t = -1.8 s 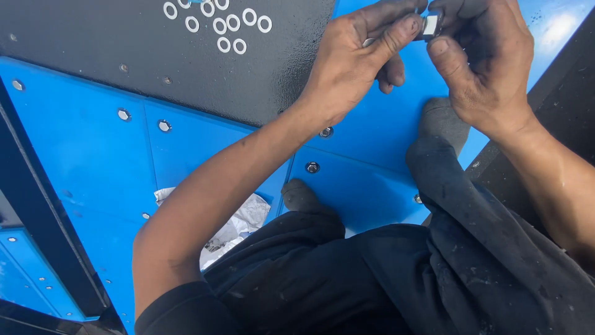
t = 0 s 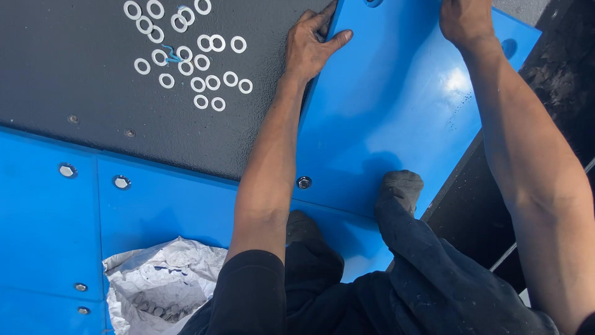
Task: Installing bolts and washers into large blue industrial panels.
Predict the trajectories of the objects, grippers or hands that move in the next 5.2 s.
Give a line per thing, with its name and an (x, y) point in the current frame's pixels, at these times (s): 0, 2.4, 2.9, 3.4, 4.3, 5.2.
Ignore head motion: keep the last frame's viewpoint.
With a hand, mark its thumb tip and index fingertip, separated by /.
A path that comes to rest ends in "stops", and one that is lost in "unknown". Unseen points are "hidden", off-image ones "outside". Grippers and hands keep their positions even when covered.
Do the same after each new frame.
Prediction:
silver hex bolt: hidden hidden hidden hidden (436, 104) (395, 113)
flat metal washer: hidden hidden hidden hidden (387, 107) (408, 110)
left hand: (349, 38)/(335, 5) (232, 153)/(241, 165) (166, 294)/(156, 295) (175, 297)/(161, 302) (362, 76)/(398, 62) (408, 114)/(398, 71)

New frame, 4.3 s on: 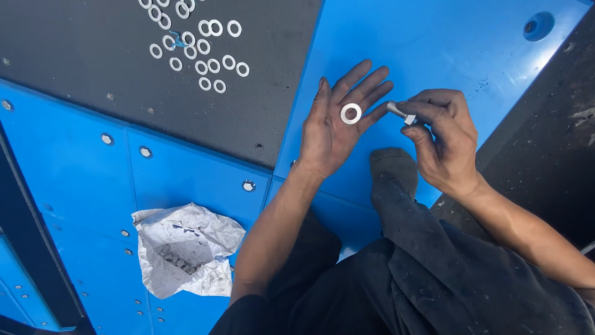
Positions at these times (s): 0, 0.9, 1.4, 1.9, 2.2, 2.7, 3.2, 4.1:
silver hex bolt: (402, 114) (366, 118) (555, 26) (527, 22) (526, 23) (525, 28) (525, 28) (537, 23)
flat metal washer: (351, 114) (372, 118) (562, 27) hidden hidden hidden hidden hidden
left hand: (320, 81)/(369, 63) (358, 126)/(359, 76) (302, 105)/(286, 85) (306, 110)/(288, 94) stops
right hand: (400, 122)/(407, 105) (389, 117)/(367, 109) (573, 36)/(580, 20) (540, 35)/(537, 23) (547, 42)/(542, 28) (541, 33)/(545, 32) (533, 40)/(545, 29) (530, 41)/(562, 4)

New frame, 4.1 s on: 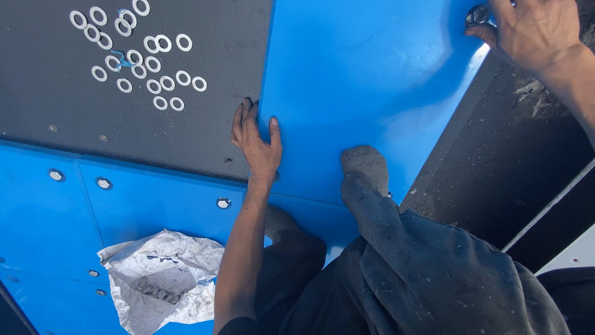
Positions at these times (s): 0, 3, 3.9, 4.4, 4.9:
silver hex bolt: (478, 16) (498, 6) hidden hidden hidden
pile of metal washers: (138, 56) (138, 56) (143, 80) (134, 73) (139, 87)
left hand: (274, 121)/(256, 107) (212, 198)/(201, 184) (170, 162)/(163, 155) (203, 174)/(200, 167) (204, 200)/(204, 192)
right hand: (474, 33)/outside (445, 21)/(458, 9) (116, 70)/(111, 68) (253, 46)/(218, 38) (148, 84)/(127, 62)

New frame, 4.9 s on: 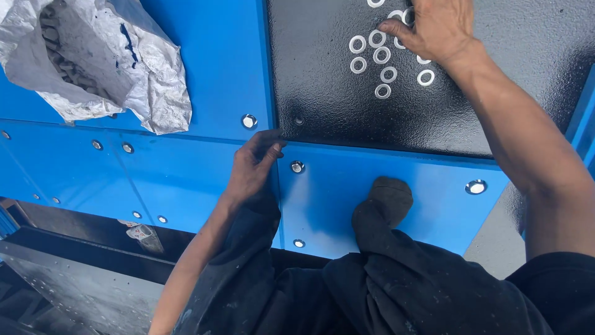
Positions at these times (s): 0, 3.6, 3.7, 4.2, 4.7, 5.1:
left hand: (279, 148)/(280, 135) (294, 140)/(297, 131) (300, 140)/(303, 131) (313, 152)/(315, 141) (318, 152)/(319, 138) (318, 164)/(321, 143)
right hand: (383, 38)/outside outside outside (544, 234)/(589, 245) (530, 229)/(576, 236) (454, 179)/(501, 176)

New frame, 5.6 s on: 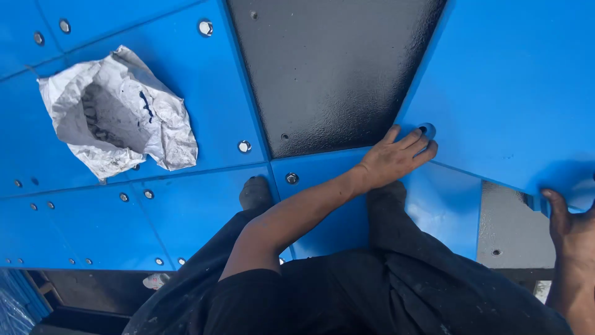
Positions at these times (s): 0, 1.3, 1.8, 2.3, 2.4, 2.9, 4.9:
large blue panel: (516, 88) (365, 71) (356, 74) (362, 89) (357, 88) (358, 94) (337, 67)
left hand: (413, 154)/(432, 145) (299, 164)/(287, 151) (300, 171)/(287, 156) (272, 147)/(265, 143) (258, 134)/(251, 130) (279, 146)/(258, 132) (183, 214)/(174, 204)
right hand: (543, 196)/(565, 196) (445, 156)/(460, 133) (453, 135)/(461, 119) (474, 124)/(491, 111) (474, 123)/(493, 110) (475, 120)/(486, 103) unknown

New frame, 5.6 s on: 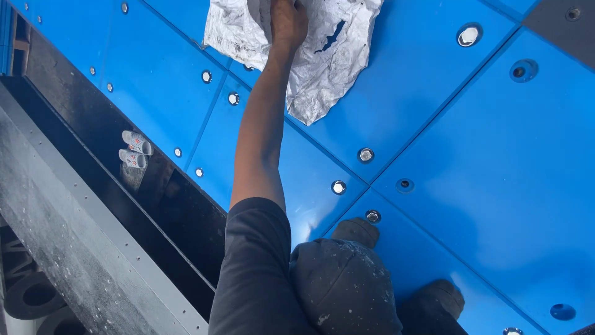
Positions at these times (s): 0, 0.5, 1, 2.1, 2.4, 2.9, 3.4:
few flat metal washers: hidden (488, 275) (480, 232) (442, 249) (434, 248) (445, 242) (438, 241)
handful of silver hex bolts: hidden hidden (325, 123) (422, 241) (424, 247) (421, 246) (426, 218)
left hand: (301, 1)/outside outside (321, 103)/(338, 106) (436, 242)/(432, 249) (429, 240)/(434, 247) (422, 233)/(433, 252) (426, 196)/(440, 206)

